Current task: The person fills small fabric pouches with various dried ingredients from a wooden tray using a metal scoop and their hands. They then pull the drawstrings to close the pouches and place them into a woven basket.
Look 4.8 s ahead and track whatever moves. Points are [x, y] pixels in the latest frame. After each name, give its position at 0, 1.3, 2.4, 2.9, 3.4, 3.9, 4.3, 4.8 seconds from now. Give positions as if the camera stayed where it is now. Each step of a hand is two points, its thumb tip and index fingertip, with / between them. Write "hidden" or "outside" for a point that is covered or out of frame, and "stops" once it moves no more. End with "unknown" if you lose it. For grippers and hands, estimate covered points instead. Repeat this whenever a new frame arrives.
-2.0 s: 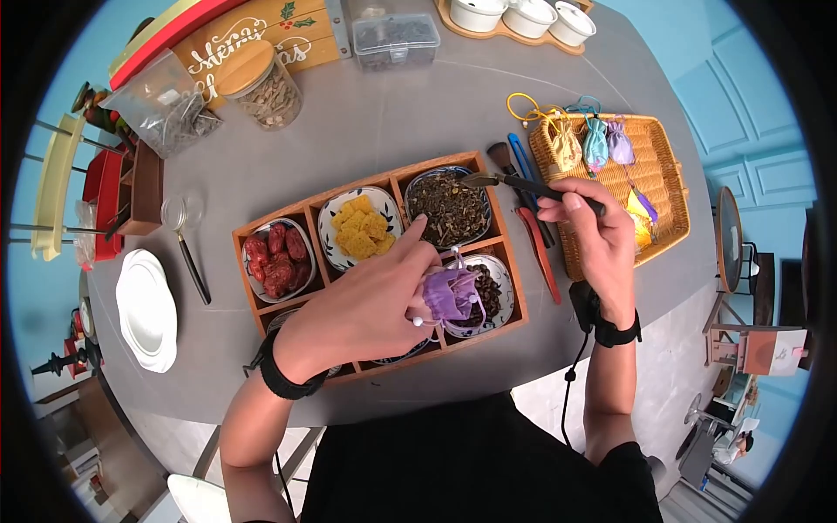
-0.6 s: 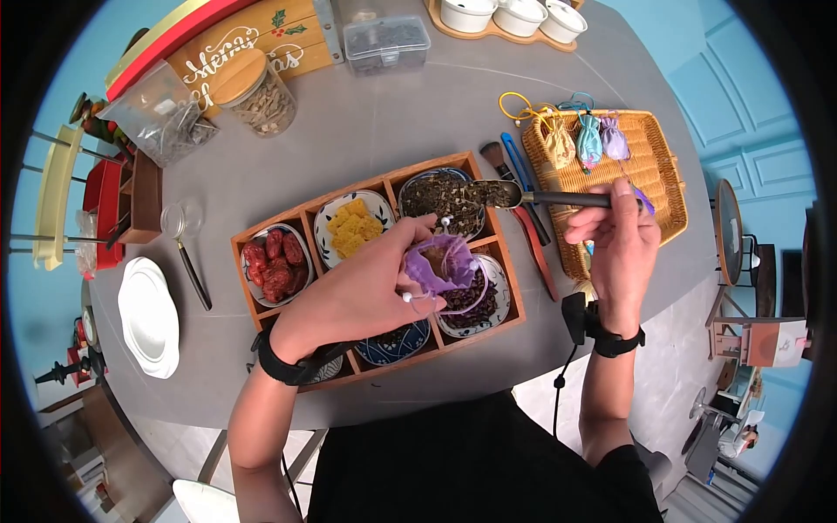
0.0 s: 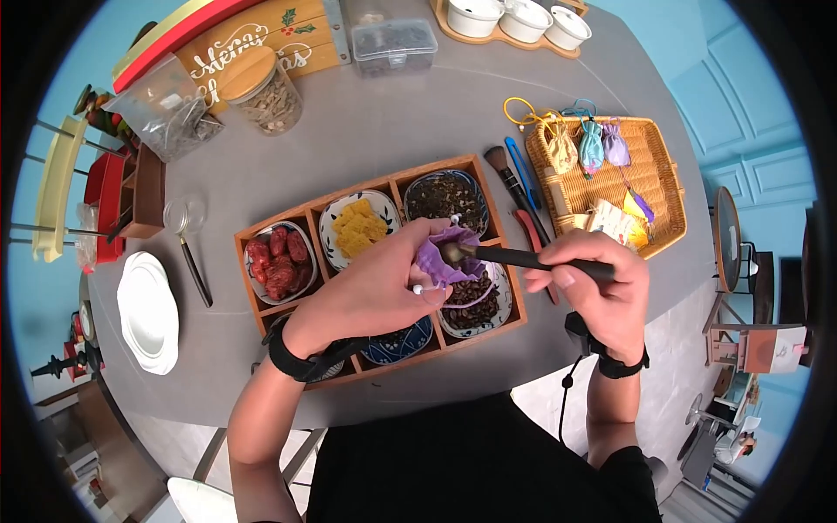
purple and pink drawstring pouch: [447, 259] [470, 276] [448, 262] [445, 245] [431, 231] [303, 221] [259, 286] [246, 264]
metal scoop with black handle: [523, 259] [516, 210] [560, 188] [534, 219] [583, 222] [543, 233] [533, 236] [466, 336]
left hand: [449, 292]/[448, 230] [451, 300]/[447, 266] [454, 301]/[433, 231] [451, 279]/[425, 216] [450, 279]/[435, 209] [366, 285]/[357, 197] [305, 329]/[314, 235] [285, 307]/[292, 214]
right hand: [553, 273]/[545, 259] [541, 204]/[532, 202] [607, 164]/[578, 179] [577, 180]/[555, 202] [642, 254]/[624, 230] [583, 240]/[567, 226] [573, 249]/[562, 228] [514, 337]/[503, 322]

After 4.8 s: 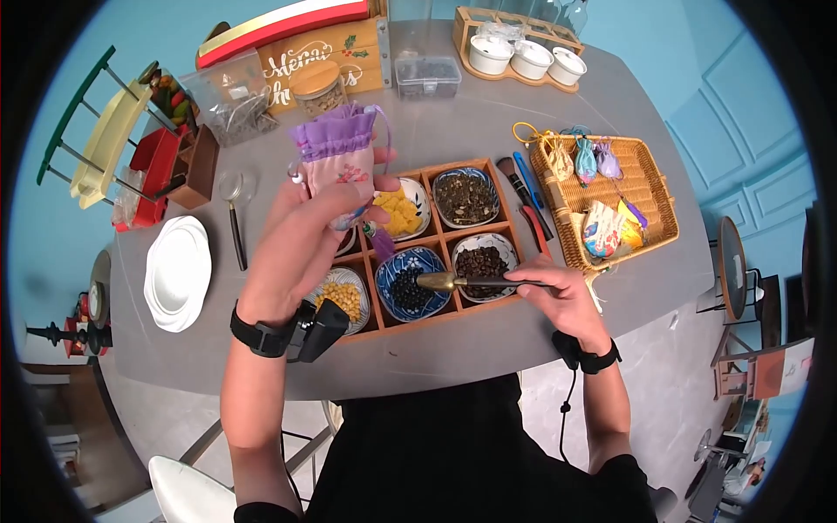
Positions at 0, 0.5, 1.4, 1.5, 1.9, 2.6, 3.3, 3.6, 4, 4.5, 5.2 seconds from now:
purple and pink drawstring pouch: [337, 160] [411, 146] [436, 155] [438, 163] [455, 186] [472, 129] [512, 136] [511, 158] [492, 164] [466, 143] [565, 204]
left hand: [361, 185]/[373, 139] [418, 168]/[470, 131] [438, 169]/[475, 142] [438, 180]/[478, 150] [465, 207]/[502, 176] [463, 112]/[491, 125] [469, 104]/[479, 123] [455, 153]/[448, 176] [416, 165]/[411, 181] [457, 80]/[446, 121] [523, 84]/[535, 120]
right hand: [522, 291]/[512, 274] [566, 183]/[553, 164] [513, 166]/[506, 139] [514, 172]/[506, 150] [503, 171]/[486, 154] [531, 176]/[520, 158] [567, 129]/[566, 132] [561, 130]/[550, 125] [565, 121]/[547, 115] [518, 70]/[485, 42] [544, 198]/[530, 171]

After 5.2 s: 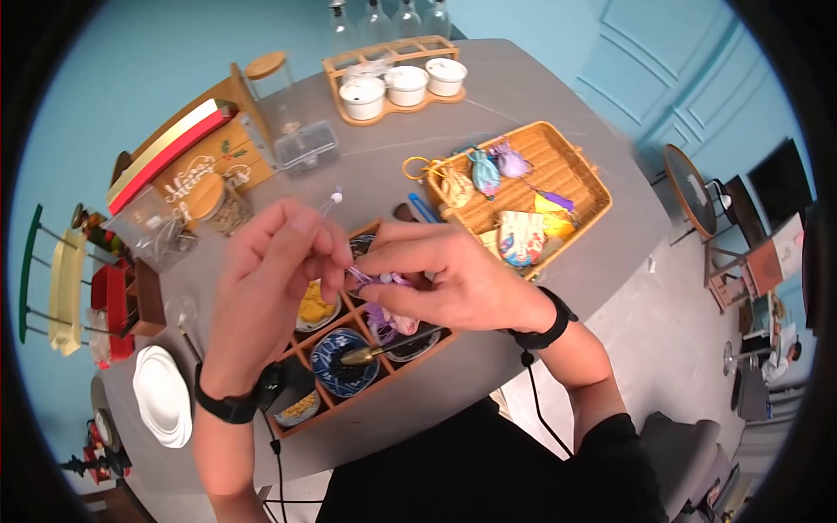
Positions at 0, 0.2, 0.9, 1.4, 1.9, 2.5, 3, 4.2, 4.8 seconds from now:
purple and pink drawstring pouch: [392, 301] [488, 233] [530, 148] stops
beige pouch with red and blue print: [521, 238] [521, 238] [521, 238] [519, 235] [527, 284] [340, 430] [326, 429] [307, 413] [305, 413]
bunch of yellow dried slices: [314, 303] [314, 303] [314, 303] [314, 303] [314, 303] [314, 303] [314, 303] [292, 298] [298, 353]
left hand: [298, 215]/[329, 239] [290, 235]/[323, 233] [244, 373]/[244, 378] [267, 365]/[271, 367] [354, 426]/[352, 395] [371, 467]/[356, 409] [346, 462]/[323, 413] [324, 440]/[298, 386] [333, 429]/[312, 391]
right hand: [380, 294]/[357, 275] [468, 216]/[452, 211] [520, 131]/[527, 126] [521, 223]/[523, 208] [560, 309]/[556, 301] [375, 451]/[354, 448] [305, 306]/[287, 296] [291, 307]/[278, 294] [304, 424]/[284, 410]

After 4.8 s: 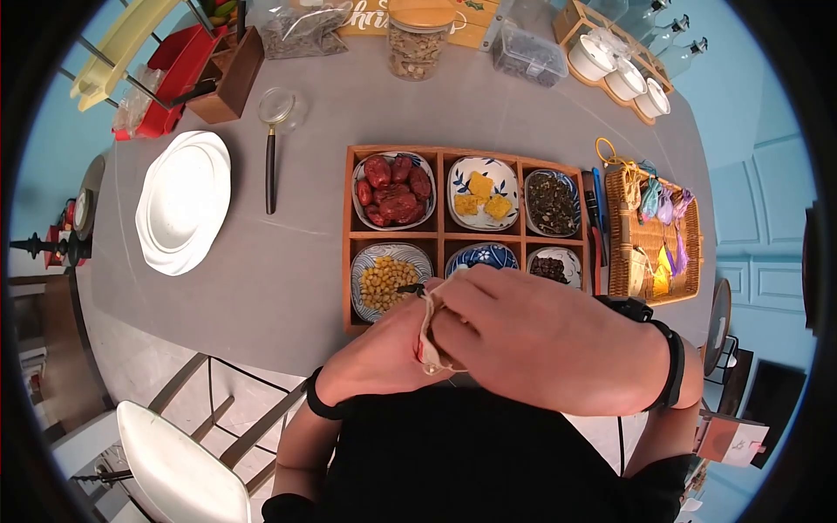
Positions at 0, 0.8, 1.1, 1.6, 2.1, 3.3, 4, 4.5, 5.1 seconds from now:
beige pouch with red and blue print: [438, 327] [440, 327] [436, 320] [463, 293] [493, 284] [534, 277] [553, 285] [566, 296] [575, 293]
bunch of yellow dried slices: [471, 250] [424, 335] [421, 324] [454, 301] [487, 289] hidden hidden hidden hidden
left hand: [468, 363]/[472, 307] [450, 363]/[456, 302] [439, 355]/[446, 291] [464, 335]/[467, 272] [503, 315]/[508, 287] [509, 266]/[513, 240] [512, 271]/[518, 251] [481, 235]/[484, 239] [434, 201]/[442, 215]
right hand: [481, 355]/[462, 324] [491, 210]/[484, 203] [491, 205]/[486, 199] [537, 301]/[535, 280] [553, 346]/[564, 265] [561, 301]/[568, 292] [555, 293]/[558, 284] [560, 311]/[561, 303] [608, 310]/[611, 285]

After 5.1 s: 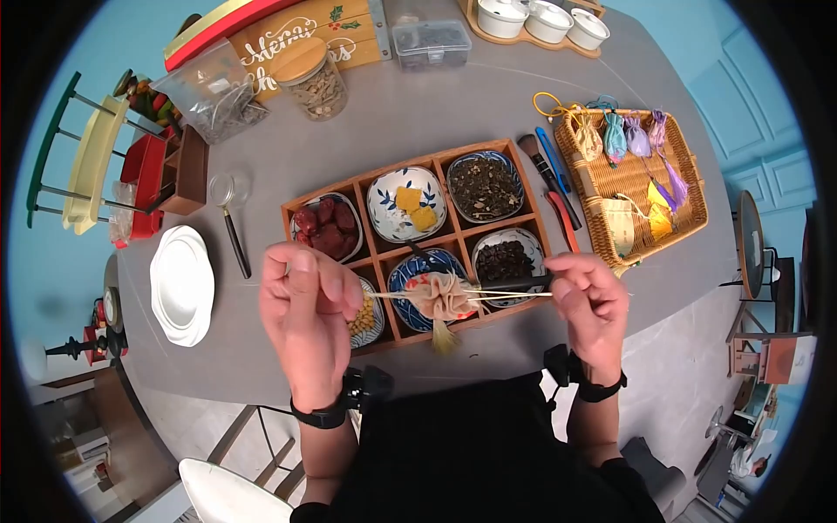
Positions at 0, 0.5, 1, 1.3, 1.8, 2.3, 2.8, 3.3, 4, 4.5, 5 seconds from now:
beige pouch with red and blue print: [441, 297] [450, 297] [416, 328] [608, 274] [689, 162] [673, 146] stops
pale yellow pouch with green print: [617, 224] [617, 224] [617, 224] [617, 224] [617, 224] [617, 224] [619, 229] [666, 275] [366, 384] [347, 382] [308, 366]
left hand: [286, 256]/[301, 262] [428, 299]/[431, 293] [373, 280]/[373, 286] [280, 270]/[291, 235] [212, 273]/[223, 260] [243, 266]/[253, 263] [279, 293]/[287, 322] [395, 370]/[396, 339] [392, 430]/[385, 369] [363, 412]/[332, 353] [319, 393]/[291, 337]
right hand: [556, 287]/[548, 260] [479, 317]/[466, 258] [423, 346]/[418, 323] [618, 274]/[617, 256] [701, 149]/[702, 147] [680, 150]/[685, 148] [624, 220]/[621, 199] [698, 298]/[700, 282] [399, 426]/[347, 394] [438, 435]/[407, 402] [336, 249]/[321, 233]

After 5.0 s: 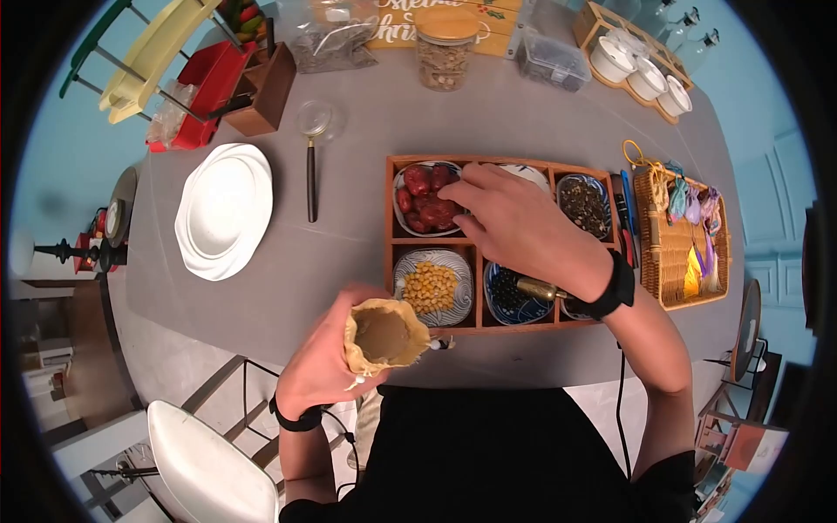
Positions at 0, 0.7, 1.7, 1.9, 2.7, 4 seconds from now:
pale yellow pouch with green print: [385, 336] [406, 348] [398, 354] [403, 353] [399, 364] [518, 345]
dried red date: [417, 179] [417, 179] [414, 192] [423, 328] [397, 354] hidden
left hand: [393, 367]/[383, 299] [414, 382]/[417, 307] [398, 395]/[404, 319] [405, 389]/[410, 316] [400, 405]/[406, 332] [525, 390]/[535, 328]
right hand: [465, 219]/[454, 197] [448, 346]/[436, 327] [430, 202]/[415, 191] [451, 331]/[425, 306] [456, 182]/[435, 179] [574, 382]/[573, 342]

